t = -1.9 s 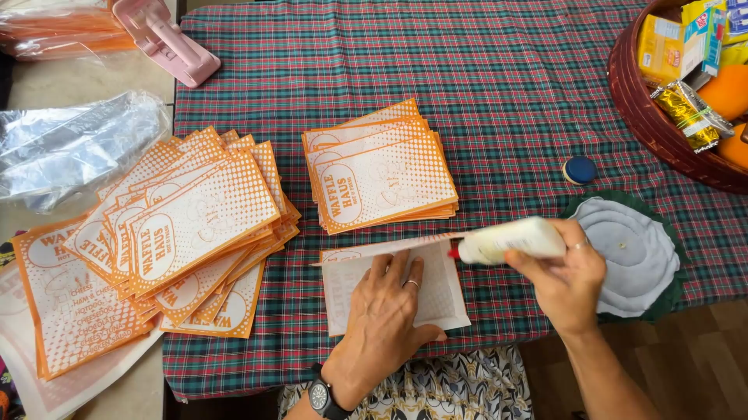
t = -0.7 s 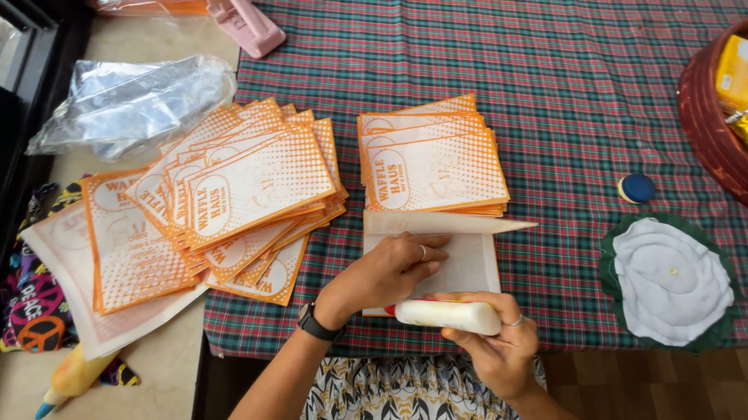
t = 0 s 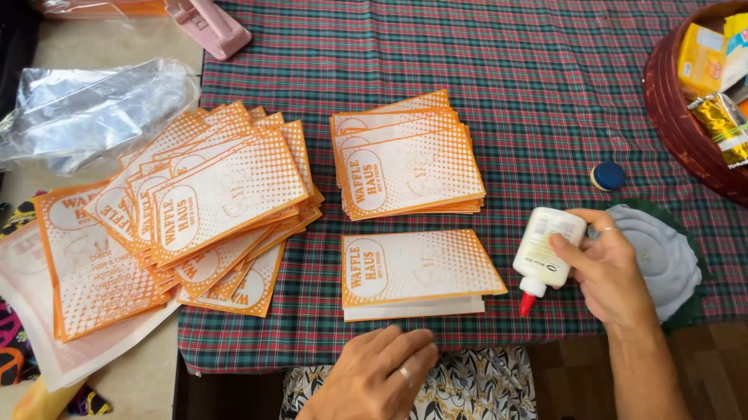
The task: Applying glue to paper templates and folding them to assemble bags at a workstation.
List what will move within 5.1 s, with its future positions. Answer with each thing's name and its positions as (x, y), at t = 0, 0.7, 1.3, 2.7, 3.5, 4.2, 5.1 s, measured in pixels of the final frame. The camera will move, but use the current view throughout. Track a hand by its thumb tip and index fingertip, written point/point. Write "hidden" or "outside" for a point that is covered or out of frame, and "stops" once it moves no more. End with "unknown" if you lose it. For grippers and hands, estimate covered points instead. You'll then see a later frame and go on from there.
white glue bottle with red tip: (547, 252) (539, 250) (539, 250) (539, 250) (539, 250) (577, 266) (535, 255)
orange and white Waffle Haus paper bag: (418, 272) (411, 270) (414, 271) (413, 305) (242, 189) stops
orange and white Waffle Haus paper bag: (413, 171) (413, 171) (413, 171) (420, 171) (428, 279) (420, 275) (411, 275)
left hand: (433, 359)/(434, 348) (382, 323)/(395, 305) (394, 318)/(396, 306) (419, 339)/(436, 306) (391, 289)/(391, 280) (399, 283)/(413, 264) (450, 291)/(437, 244)
right hand: (555, 240)/(564, 218) (470, 318)/(467, 305) (473, 310)/(472, 235) (453, 220)/(436, 186) (536, 283)/(509, 258) (576, 278)/(592, 246) (523, 268)/(555, 252)

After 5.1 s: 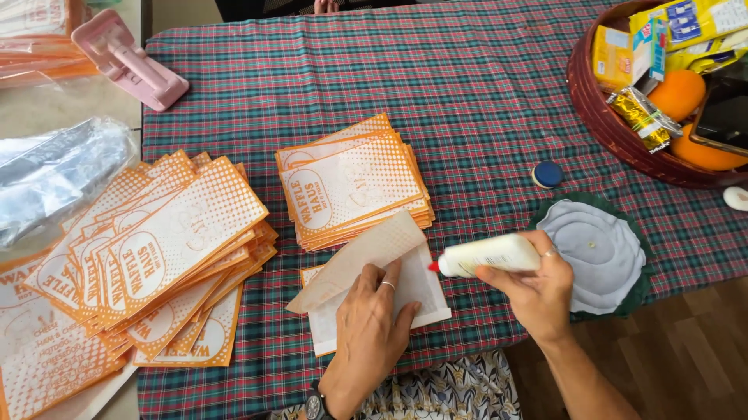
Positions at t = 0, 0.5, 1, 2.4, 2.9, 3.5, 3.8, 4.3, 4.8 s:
white glue bottle with red tip: (489, 257) (476, 238) (523, 298) (513, 259) (502, 263) stops
left hand: (414, 304)/(396, 259) (424, 319)/(394, 256) (432, 337)/(399, 271) (404, 336)/(403, 326) (344, 351)/(356, 336) (342, 350)/(353, 335) (346, 349)/(352, 334) (395, 285)/(396, 257) (333, 299)/(296, 259)
right hand: (480, 271)/(507, 251) (466, 253)/(490, 231) (515, 314)/(534, 289) (513, 256)/(534, 227) (454, 326)/(447, 311) (436, 320)/(438, 315) (441, 323)/(418, 252) stops

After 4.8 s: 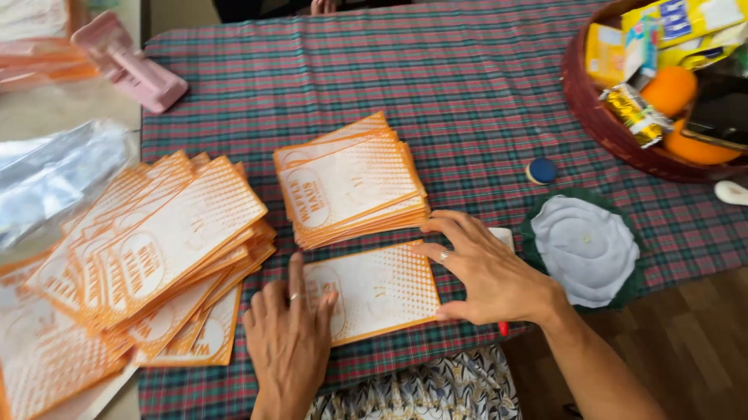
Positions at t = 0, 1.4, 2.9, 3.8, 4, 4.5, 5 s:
white glue bottle with red tip: (499, 254) (499, 254) (492, 269) (476, 232) (497, 271) (526, 290) (469, 308)
orange and white Waffle Haus paper bag: (368, 294) (183, 245) stops
orange and white Waffle Haus paper bag: (351, 184) (381, 286) (378, 293) (377, 291) stops
left hand: (333, 295)/(296, 255) (405, 342)/(387, 295) (398, 283)/(409, 272) (440, 334)/(406, 238) (438, 333)/(403, 236) (433, 314)/(405, 235) (403, 301)/(406, 269)
right hand: (438, 319)/(415, 249) (451, 286)/(441, 261) (488, 269)/(495, 248) (471, 246)/(492, 224) (495, 286)/(511, 261) (527, 310)/(545, 280) (470, 323)/(489, 296)

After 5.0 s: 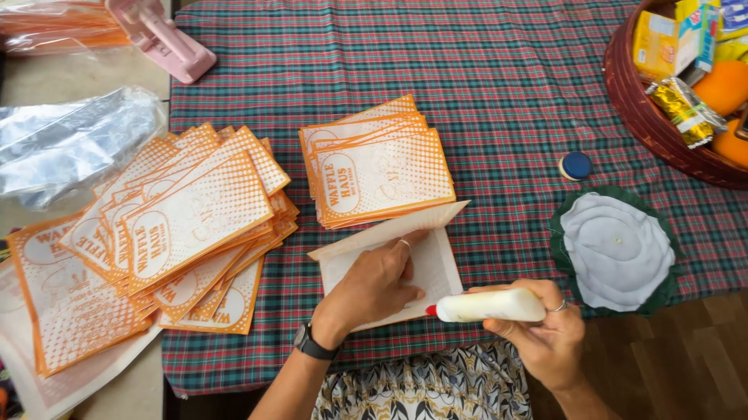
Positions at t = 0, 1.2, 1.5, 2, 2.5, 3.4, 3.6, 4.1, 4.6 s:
white glue bottle with red tip: (489, 307) (509, 263) stops
orange and white Waffle Haus paper bag: (390, 276) (392, 281) (389, 283) (387, 282) (396, 283) (396, 281) (395, 284) (399, 313) (201, 202)
orange and white Waffle Haus paper bag: (386, 174) (386, 174) (386, 174) (386, 174) (386, 174) (386, 174) (386, 174) (387, 179) (395, 282)
left hand: (416, 294)/(420, 262) (369, 343)/(370, 327) (358, 345)/(368, 326) (360, 337)/(363, 325) (392, 304)/(402, 293) (337, 296)/(359, 262) (313, 297)/(319, 254) (400, 342)/(421, 303) (229, 228)/(220, 195)
right hand: (485, 321)/(506, 295) (522, 261)/(538, 214) (454, 324)/(447, 306) (452, 320)/(442, 305) (467, 310)/(442, 247) (464, 312)/(438, 241) (460, 315)/(437, 243) (438, 230)/(428, 193) (462, 316)/(428, 294)

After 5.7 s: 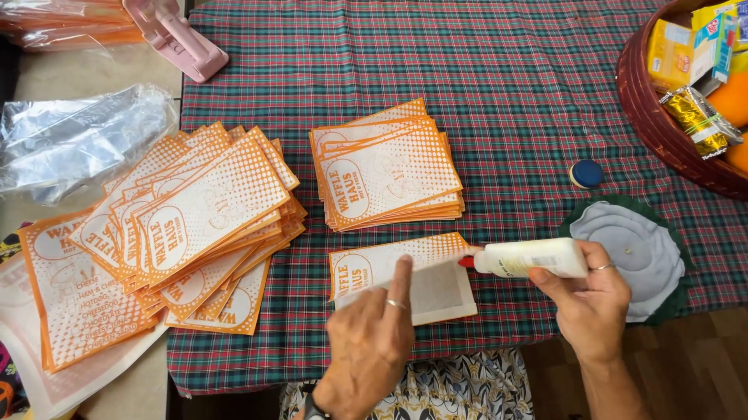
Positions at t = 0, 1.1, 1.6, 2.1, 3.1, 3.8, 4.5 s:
white glue bottle with red tip: (528, 259) (517, 230) (536, 295) (566, 310) (398, 330) (535, 255) (537, 252)
left hand: (387, 294)/(403, 263) (454, 330)/(429, 253) (454, 337)/(428, 252) (446, 312)/(429, 260) (407, 278)/(424, 264) (414, 363)/(417, 347) (366, 343)/(379, 326)
right hand: (537, 271)/(556, 249) (517, 240)/(534, 223) (540, 307)/(555, 286) (572, 325)/(592, 299) (402, 346)/(406, 316) (542, 239)/(549, 201) (460, 329)/(457, 317)

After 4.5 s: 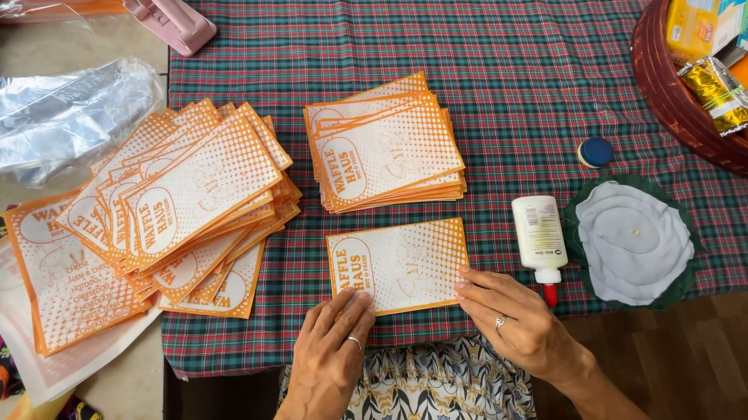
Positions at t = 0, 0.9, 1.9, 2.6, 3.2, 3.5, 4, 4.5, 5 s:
orange and white Waffle Haus paper bag: (400, 267) (401, 264) (406, 271) (401, 321) (199, 190) stops
orange and white Waffle Haus paper bag: (390, 153) (390, 153) (390, 153) (393, 172) (394, 268) stops
left hand: (364, 325)/(377, 309) (407, 276)/(403, 261) (392, 315)/(345, 233) (415, 332)/(430, 301) (299, 235)/(238, 187) (408, 312)/(398, 262) (370, 245)/(375, 241) (390, 274)/(423, 249) (338, 286)/(376, 258)
right hand: (460, 311)/(457, 299) (464, 298)/(452, 226) (466, 304)/(455, 221) (474, 199)/(432, 174) (475, 269)/(471, 229) (494, 263)/(466, 232) (522, 241)/(575, 190) (546, 230)/(549, 208) (412, 336)/(404, 314)

